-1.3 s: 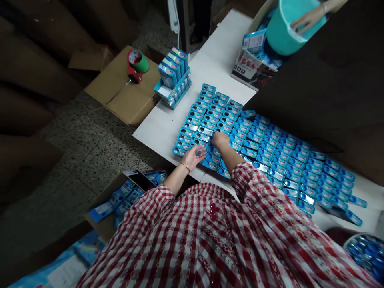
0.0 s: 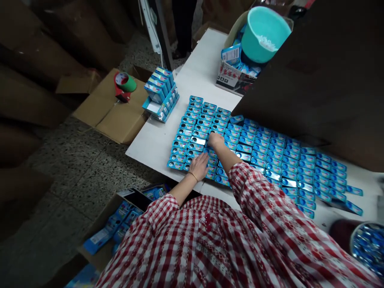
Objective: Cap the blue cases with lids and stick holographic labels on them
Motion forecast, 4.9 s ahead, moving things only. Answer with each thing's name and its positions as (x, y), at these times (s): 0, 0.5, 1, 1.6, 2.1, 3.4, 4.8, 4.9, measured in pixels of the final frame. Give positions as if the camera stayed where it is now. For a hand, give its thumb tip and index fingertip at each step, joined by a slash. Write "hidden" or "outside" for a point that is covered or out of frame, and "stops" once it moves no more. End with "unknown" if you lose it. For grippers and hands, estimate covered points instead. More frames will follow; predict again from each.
handful of blue round lids: hidden hidden hidden (376, 258) (314, 209) (201, 163) (202, 151) (201, 150)
left hand: (210, 167)/(212, 157) (214, 162)/(212, 156) (273, 194)/(269, 184) (288, 200)/(282, 193) (306, 196)/(317, 205) (202, 154)/(202, 157) (204, 142)/(204, 146) (201, 141)/(203, 143)
right hand: (210, 143)/(211, 137) (338, 208)/(341, 205) (340, 232)/(360, 246) (369, 251)/(366, 248) (319, 210)/(315, 203) (208, 164)/(203, 159) (205, 143)/(201, 142) (210, 137)/(207, 137)

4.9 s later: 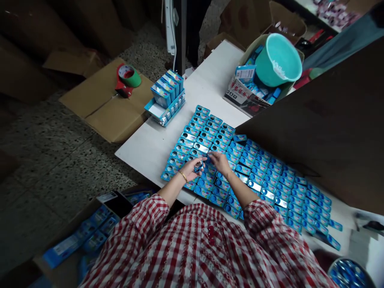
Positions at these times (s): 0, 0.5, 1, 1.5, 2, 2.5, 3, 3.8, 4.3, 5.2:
handful of blue round lids: (200, 167) (194, 163) (201, 165) (197, 162) (199, 156) (206, 145) (204, 146) (204, 147) (206, 149) (204, 147)
left hand: (202, 158)/(203, 160) (197, 155)/(199, 155) (204, 154)/(204, 157) (202, 157)/(203, 153) (206, 150)/(201, 149) (211, 142)/(205, 144) (210, 147)/(208, 144) (209, 138)/(208, 138) (211, 140)/(209, 142) (209, 138)/(208, 138)
right hand: (211, 154)/(207, 153) (213, 148)/(217, 141) (201, 159)/(199, 157) (219, 145)/(218, 143) (216, 144)/(219, 139) (207, 149)/(207, 148) (206, 148)/(205, 145) (217, 136)/(219, 132) (209, 144)/(209, 144) (221, 131)/(224, 128)

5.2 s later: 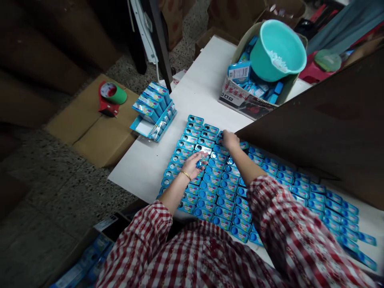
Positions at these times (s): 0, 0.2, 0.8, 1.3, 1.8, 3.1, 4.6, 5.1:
handful of blue round lids: (200, 164) (201, 166) (199, 165) (199, 161) (198, 158) (191, 154) (187, 159) (185, 158)
left hand: (204, 154)/(204, 153) (204, 154)/(205, 157) (202, 163)/(203, 158) (202, 154)/(203, 155) (196, 148)/(201, 152) (193, 150)/(194, 147) (187, 157)/(188, 152) (187, 158)/(186, 152)
right hand: (219, 141)/(222, 136) (205, 161)/(202, 156) (227, 135)/(227, 134) (222, 136)/(225, 130) (196, 158)/(194, 157) (208, 130)/(209, 127) (207, 129)/(207, 124) (187, 154)/(189, 154)

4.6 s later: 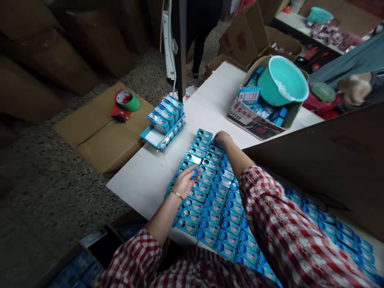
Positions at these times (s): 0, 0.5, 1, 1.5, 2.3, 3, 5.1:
handful of blue round lids: (194, 173) (193, 172) (195, 175) (188, 176) (184, 183) hidden hidden
left hand: (195, 170)/(197, 165) (195, 171)/(194, 166) (199, 172)/(200, 166) (195, 171)/(192, 169) (184, 170)/(188, 172) (178, 170)/(188, 169) outside
right hand: (215, 143)/(214, 138) (196, 168)/(197, 167) (207, 155)/(205, 157) (212, 149)/(215, 142) (210, 153)/(211, 147) (199, 171)/(197, 170) outside

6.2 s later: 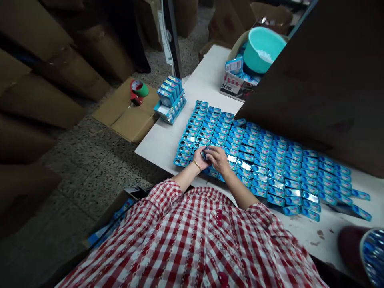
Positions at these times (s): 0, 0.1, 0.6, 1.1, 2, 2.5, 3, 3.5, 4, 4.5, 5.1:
handful of blue round lids: (205, 155) (203, 153) (199, 157) (186, 148) (185, 139) (187, 142) (183, 145) (180, 145) (185, 142) (185, 145) (179, 149)
left hand: (206, 146)/(209, 148) (203, 145)/(206, 146) (200, 149)/(203, 149) (185, 142)/(188, 140) (183, 135)/(185, 133) (186, 136)/(188, 135) (181, 140)/(183, 138) (180, 140)/(182, 139) (183, 137)/(185, 135) (184, 141)/(186, 140) (178, 144)/(181, 143)
right hand: (207, 155)/(204, 152) (208, 150)/(205, 149) (202, 150)/(201, 149) (208, 134)/(208, 133) (186, 142)/(184, 140) (204, 129)/(205, 126) (209, 133)/(207, 132) (201, 133)/(201, 129) (195, 136)/(193, 134) (199, 135)/(199, 137) (200, 137)/(200, 135)

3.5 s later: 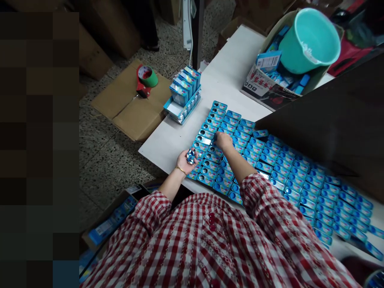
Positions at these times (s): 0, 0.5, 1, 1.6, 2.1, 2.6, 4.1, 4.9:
handful of blue round lids: (191, 156) (197, 152) (197, 156) (190, 161) (196, 162) (189, 168) (192, 172) (183, 174)
blue round lid: hidden (212, 143) (216, 151) (212, 146) hidden hidden hidden hidden
left hand: (191, 150)/(194, 149) (195, 146)/(198, 145) (196, 151)/(199, 150) (189, 154)/(192, 153) (204, 159)/(202, 162) (192, 162)/(196, 159) (196, 163)/(198, 162) (185, 166)/(188, 167)
right hand: (215, 142)/(215, 137) (209, 147)/(207, 143) (215, 148)/(214, 149) (214, 147)/(213, 143) (202, 157)/(203, 156) (211, 154)/(211, 149) (204, 164)/(205, 159) (207, 170)/(207, 166)

